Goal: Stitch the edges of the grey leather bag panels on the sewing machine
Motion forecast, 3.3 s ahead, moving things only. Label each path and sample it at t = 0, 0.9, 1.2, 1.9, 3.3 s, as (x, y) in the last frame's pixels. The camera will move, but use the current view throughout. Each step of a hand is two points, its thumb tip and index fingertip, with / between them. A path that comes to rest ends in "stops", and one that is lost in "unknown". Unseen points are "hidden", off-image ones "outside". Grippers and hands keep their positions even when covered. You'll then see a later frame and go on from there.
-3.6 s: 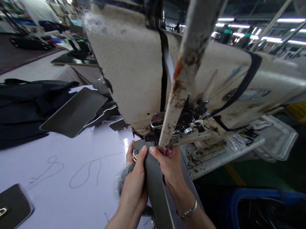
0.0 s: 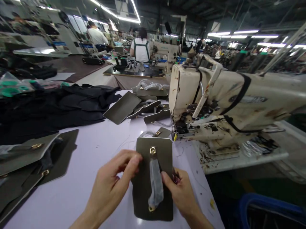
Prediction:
grey leather bag panel with wrapped handle: (153, 178) (160, 157) (153, 138) (159, 116) (160, 118)
pink thread snips: hidden (189, 155) (187, 161) (186, 141) (178, 141)
left hand: (141, 161)/(144, 162) (156, 156)/(152, 154) (149, 143)/(144, 137) (159, 121)/(155, 118) (160, 117)/(155, 113)

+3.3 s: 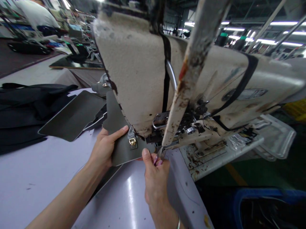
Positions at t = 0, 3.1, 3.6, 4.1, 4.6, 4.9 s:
grey leather bag panel with wrapped handle: (123, 132) (110, 177) (66, 137) (62, 149) outside outside
pink thread snips: (158, 157) (171, 159) (122, 165) (128, 152) (123, 190) (131, 214)
left hand: (129, 127)/(124, 120) (101, 154)/(105, 147) (27, 122)/(35, 112) (24, 138)/(25, 126) outside outside
right hand: (146, 149)/(149, 167) (158, 154)/(160, 158) (130, 147)/(109, 162) (132, 140)/(122, 146) (91, 202)/(102, 187) outside/(109, 212)

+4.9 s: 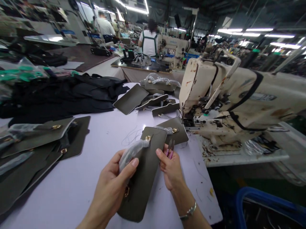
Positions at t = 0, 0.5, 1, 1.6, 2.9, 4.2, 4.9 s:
grey leather bag panel with wrapped handle: (142, 172) (132, 179) (131, 189) (152, 182) (175, 167) (167, 161) (168, 166)
pink thread snips: (170, 150) (188, 160) (194, 169) (204, 192) (210, 177) (190, 173) (197, 171)
left hand: (139, 162)/(136, 157) (144, 210)/(155, 202) (144, 225)/(160, 219) (148, 219)/(158, 213) (185, 181)/(192, 180) (180, 168)/(185, 173) (169, 161)/(163, 162)
right hand: (157, 150)/(157, 148) (173, 160)/(174, 154) (177, 172)/(175, 162) (177, 189)/(183, 193) (201, 178)/(200, 181) (189, 174)/(190, 176) (192, 168)/(194, 164)

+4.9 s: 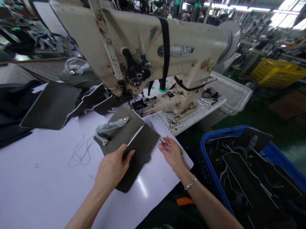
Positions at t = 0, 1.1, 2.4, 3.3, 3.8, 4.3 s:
grey leather bag panel with wrapped handle: (119, 129) (119, 129) (119, 129) (118, 133) (118, 134) (114, 135)
grey leather bag panel with wrapped handle: (136, 156) (142, 177) hidden (35, 70) stops
pink thread snips: (165, 144) (156, 145) (173, 132) (142, 115) (144, 113) (144, 113)
left hand: (133, 152)/(127, 156) (142, 179)/(141, 176) unknown
right hand: (159, 145)/(162, 140) (156, 153)/(157, 136) (162, 130)/(163, 129) (130, 116)/(133, 122) (133, 113)/(139, 122) (132, 119)/(135, 121)

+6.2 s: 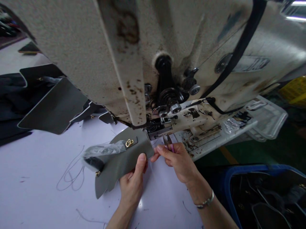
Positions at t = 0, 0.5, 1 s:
grey leather bag panel with wrapped handle: (123, 160) (121, 160) (126, 155)
pink thread snips: (169, 144) (160, 155) (165, 149)
left hand: (144, 155)/(144, 161) (145, 154)/(145, 164) (116, 175)/(118, 158)
right hand: (157, 146)/(153, 158) (148, 151)/(150, 161) (150, 150)/(155, 165)

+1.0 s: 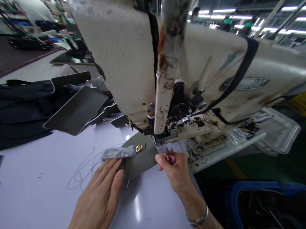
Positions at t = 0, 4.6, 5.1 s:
grey leather bag panel with wrapped handle: (134, 159) (106, 166) (116, 176)
pink thread snips: (170, 156) (156, 149) (157, 148)
right hand: (156, 156)/(160, 172) (147, 139)/(144, 154) (148, 140)/(146, 154)

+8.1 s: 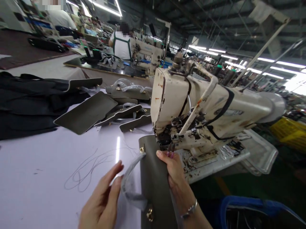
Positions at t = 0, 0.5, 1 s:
pink thread snips: (170, 153) (168, 156) (176, 162)
left hand: (131, 179)/(127, 167) (156, 165)/(154, 164) (156, 166)/(151, 166)
right hand: (157, 152)/(157, 158) (157, 156)/(160, 164) (161, 169)/(161, 163)

